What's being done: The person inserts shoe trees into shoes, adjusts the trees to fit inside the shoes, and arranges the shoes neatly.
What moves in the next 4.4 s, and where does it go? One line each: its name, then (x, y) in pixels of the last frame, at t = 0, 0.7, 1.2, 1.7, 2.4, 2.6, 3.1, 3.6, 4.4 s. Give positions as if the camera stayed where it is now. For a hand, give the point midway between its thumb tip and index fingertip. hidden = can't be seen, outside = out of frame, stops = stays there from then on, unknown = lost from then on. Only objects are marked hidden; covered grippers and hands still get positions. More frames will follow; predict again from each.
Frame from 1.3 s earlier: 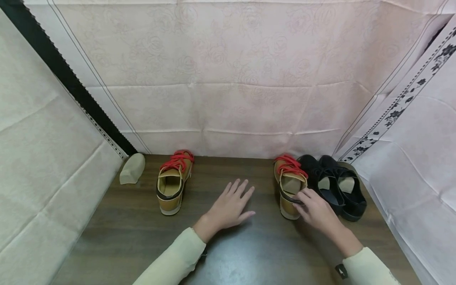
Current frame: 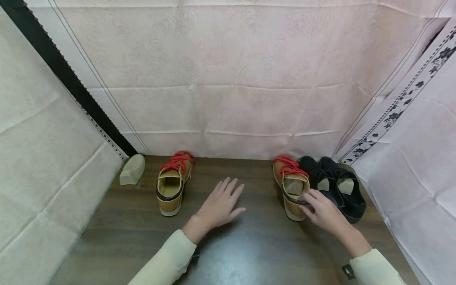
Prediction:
left hand: (242, 197) (227, 193) (215, 190) (200, 191) (183, 195) (180, 195) (172, 198) stops
right hand: (298, 205) (298, 204) (298, 204) (288, 200) (269, 197) (265, 196) (258, 196) (252, 196) (248, 196)

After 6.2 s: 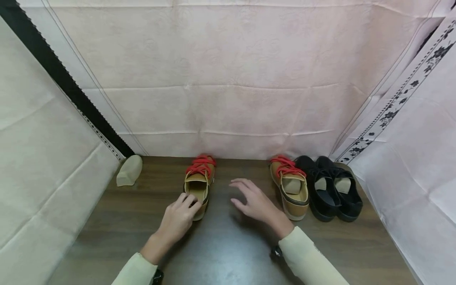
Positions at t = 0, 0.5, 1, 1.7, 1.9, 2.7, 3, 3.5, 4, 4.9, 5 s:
tan shoe with red laces: (199, 186) (211, 187) (222, 187) (231, 190) (232, 192) (235, 198) stops
left hand: (194, 205) (210, 205) (221, 207) (234, 211) (235, 212) (240, 222) (241, 222) (232, 215) (207, 197) (161, 181) (156, 180)
right hand: (229, 193) (231, 192) (236, 190) (242, 191) stops

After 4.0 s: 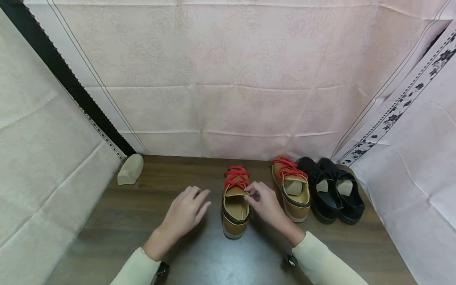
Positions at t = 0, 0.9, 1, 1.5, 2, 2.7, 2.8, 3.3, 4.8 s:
left hand: (208, 197) (163, 181) (158, 179) (138, 176) (131, 170) stops

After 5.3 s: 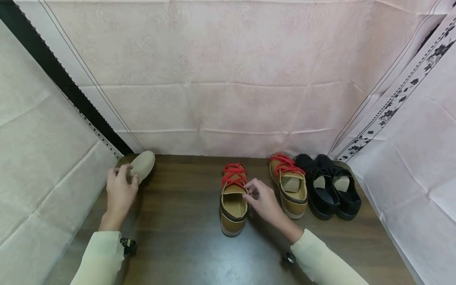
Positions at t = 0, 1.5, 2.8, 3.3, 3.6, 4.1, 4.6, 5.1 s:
beige foam shoe tree: (141, 166) (175, 174) (199, 187) (206, 195) (210, 201) (217, 205) (221, 205) (228, 204)
left hand: (132, 171) (165, 179) (185, 187) (192, 193) (198, 197) (206, 197) (213, 196) (223, 196)

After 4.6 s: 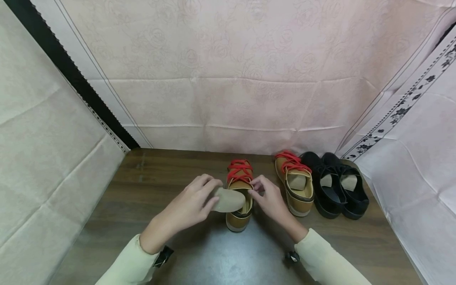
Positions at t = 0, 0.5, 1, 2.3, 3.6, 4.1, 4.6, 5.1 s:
beige foam shoe tree: (227, 200) (235, 200) (240, 199) (243, 197) stops
left hand: (219, 192) (230, 191) (234, 191) (244, 193) (244, 193) stops

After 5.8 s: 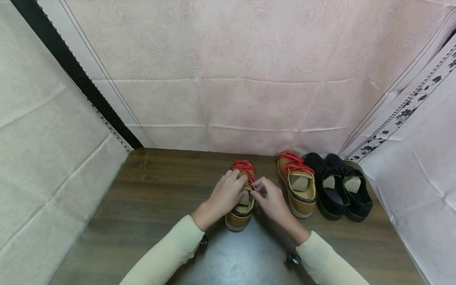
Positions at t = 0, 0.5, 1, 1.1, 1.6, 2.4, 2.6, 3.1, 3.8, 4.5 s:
left hand: (244, 188) (242, 185) (239, 185) (239, 185) (238, 184) (237, 189) (238, 193) (240, 205) (239, 216) (244, 213)
right hand: (250, 189) (250, 189) (250, 189) (250, 189) (248, 190) (248, 192) (250, 193) (259, 198) (275, 198) (283, 198)

